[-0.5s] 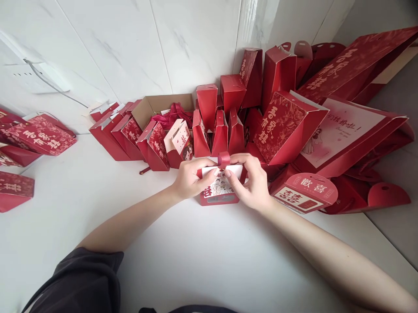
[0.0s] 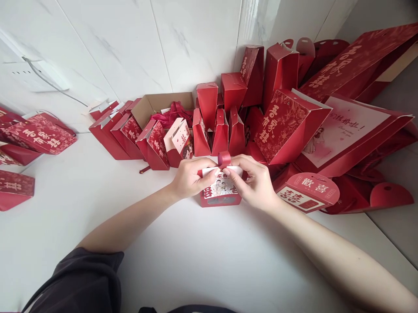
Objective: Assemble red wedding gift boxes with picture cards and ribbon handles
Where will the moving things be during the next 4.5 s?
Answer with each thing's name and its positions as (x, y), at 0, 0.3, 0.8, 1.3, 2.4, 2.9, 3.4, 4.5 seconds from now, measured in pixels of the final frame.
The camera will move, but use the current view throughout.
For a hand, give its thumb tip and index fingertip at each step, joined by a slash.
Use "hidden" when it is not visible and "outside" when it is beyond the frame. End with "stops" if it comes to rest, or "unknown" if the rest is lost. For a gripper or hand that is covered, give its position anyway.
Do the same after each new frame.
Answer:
red window gift box with couple picture card: (220, 185) (221, 183) (199, 187) (209, 181) (212, 180) (216, 185) stops
left hand: (218, 171)/(215, 176) (216, 167)/(215, 159) (203, 174)/(216, 149) (208, 151)/(198, 168) (213, 167)/(213, 166) (221, 178)/(224, 170) (223, 175)/(209, 179) (221, 171)/(221, 169)
right hand: (225, 171)/(224, 172) (236, 164)/(225, 170) (220, 193)/(213, 191) (230, 167)/(225, 155) (229, 171)/(219, 163) (226, 178)/(216, 165) (237, 173)/(223, 152) (227, 172)/(215, 164)

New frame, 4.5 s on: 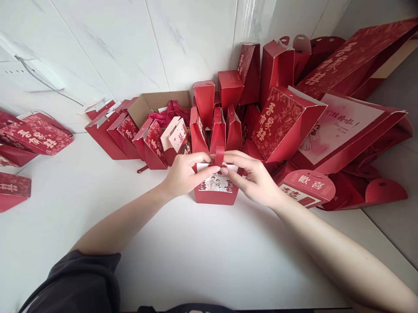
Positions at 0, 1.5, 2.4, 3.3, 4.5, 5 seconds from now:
red window gift box with couple picture card: (216, 183) (217, 183) (218, 181) (215, 166) (214, 175) (212, 175)
left hand: (218, 170)/(218, 167) (221, 167)/(220, 170) (218, 169)/(211, 160) (205, 168)/(209, 157) (207, 169)/(208, 154) (209, 169)/(210, 152)
right hand: (223, 170)/(211, 162) (226, 167)/(225, 167) (228, 163)/(227, 150) (228, 166)/(222, 156) (226, 167)/(224, 151) (225, 169)/(220, 151)

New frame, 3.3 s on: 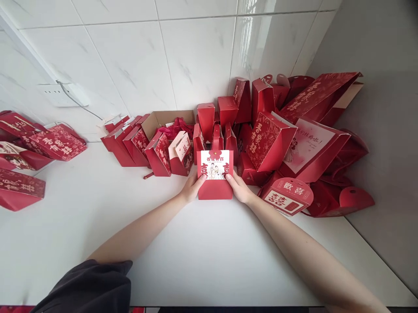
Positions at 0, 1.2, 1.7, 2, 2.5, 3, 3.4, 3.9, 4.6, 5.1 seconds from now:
left hand: (206, 175)/(210, 166) (208, 175)/(209, 162) (209, 175)/(210, 161) (207, 172)/(212, 159) (208, 172)/(212, 160) (208, 172)/(213, 160) (204, 175)/(203, 160) (204, 173)/(209, 162) (203, 173)/(201, 168) (205, 181)/(210, 178)

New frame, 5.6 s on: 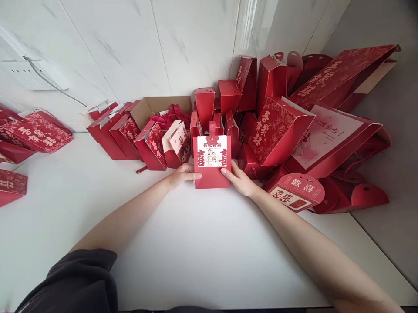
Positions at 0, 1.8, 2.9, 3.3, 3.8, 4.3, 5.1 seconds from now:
left hand: (202, 176)/(205, 176) (198, 173)/(213, 168) (192, 159)/(203, 154) (201, 166)/(205, 154) stops
right hand: (222, 169)/(219, 159) (219, 177)/(216, 180) (228, 162)/(218, 160) stops

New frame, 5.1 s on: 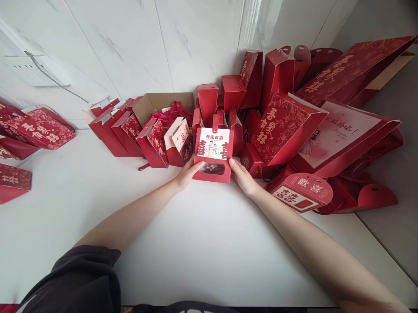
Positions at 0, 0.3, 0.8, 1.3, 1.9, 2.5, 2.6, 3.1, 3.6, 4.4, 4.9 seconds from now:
red window gift box with couple picture card: (214, 155) (213, 155) (216, 158) (216, 147) (215, 142) (212, 175) (211, 175) (211, 176) (211, 177) (206, 182) (188, 191)
left hand: (203, 162)/(210, 152) (203, 162)/(210, 151) (208, 175)/(207, 153) (189, 143)/(218, 149) (203, 159)/(207, 143) (204, 165)/(202, 158) (204, 168)/(202, 160) (205, 182)/(209, 167) (203, 185)/(207, 173) (183, 198)/(193, 178) (181, 176)/(180, 174)
right hand: (230, 159)/(221, 157) (230, 159)/(220, 157) (236, 162)/(227, 155) (249, 162)/(244, 139) (255, 158)/(233, 150) (221, 172)/(220, 160) (220, 173)/(219, 161) (219, 174)/(218, 163) (219, 174)/(218, 163) (215, 179)/(212, 169) (212, 186)/(206, 168)

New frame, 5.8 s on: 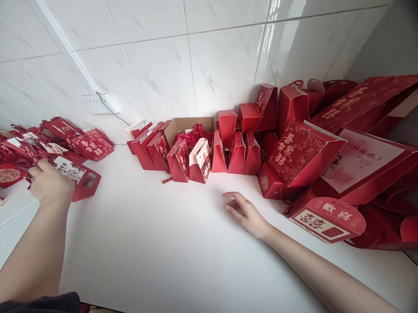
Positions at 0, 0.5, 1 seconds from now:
left hand: (72, 178)/(43, 164) (140, 140)/(128, 138) (147, 146)/(138, 147)

